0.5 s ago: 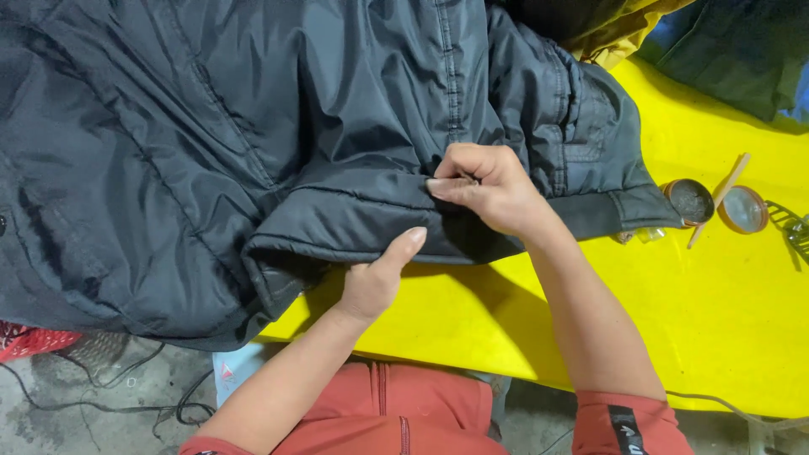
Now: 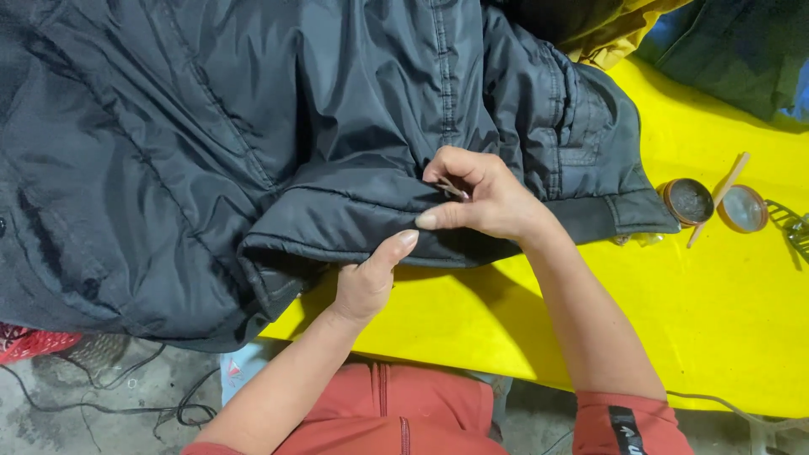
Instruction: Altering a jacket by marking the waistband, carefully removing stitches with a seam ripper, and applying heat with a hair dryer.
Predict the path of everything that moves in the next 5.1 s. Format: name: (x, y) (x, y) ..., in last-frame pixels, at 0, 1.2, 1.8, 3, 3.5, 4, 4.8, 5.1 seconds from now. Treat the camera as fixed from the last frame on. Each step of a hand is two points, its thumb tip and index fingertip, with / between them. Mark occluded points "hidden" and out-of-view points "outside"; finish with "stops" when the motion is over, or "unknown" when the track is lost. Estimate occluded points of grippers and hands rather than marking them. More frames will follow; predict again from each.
small metal thread snips: (453, 190) (487, 181) (450, 211) (466, 207) (481, 196) (491, 209) (449, 208) (498, 186)
left hand: (416, 253)/(396, 209) (392, 218)/(385, 184) (392, 227)/(388, 189) (415, 262)/(415, 229) (408, 254)/(398, 216) (391, 226)/(393, 193) (389, 237)/(393, 207) (390, 228)/(400, 194)
right hand: (420, 218)/(424, 191) (468, 203)/(459, 159) (448, 219)/(438, 193) (426, 216)/(429, 197) (443, 196)/(442, 193) (484, 222)/(463, 196) (448, 215)/(433, 188) (473, 189)/(457, 171)

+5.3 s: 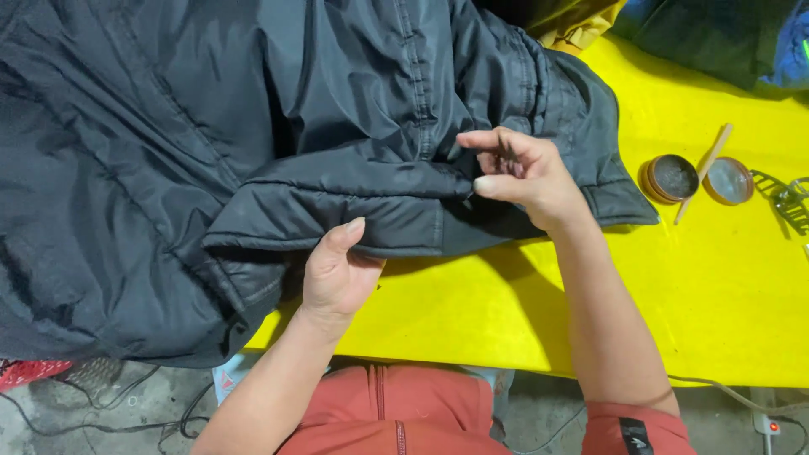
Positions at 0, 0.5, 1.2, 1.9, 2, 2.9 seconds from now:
small metal thread snips: (503, 164) (469, 174) (474, 179) (464, 194) (476, 175) (504, 178)
left hand: (356, 223)/(368, 189) (424, 250)/(422, 240) (403, 215)/(410, 197) (406, 210)/(405, 193) (410, 209)/(419, 205) (393, 251)/(397, 211)
right hand: (474, 185)/(466, 138) (441, 170)/(450, 171) (439, 185)/(438, 174) (420, 212)/(434, 182) (454, 165)/(449, 172) (525, 172)/(482, 145)

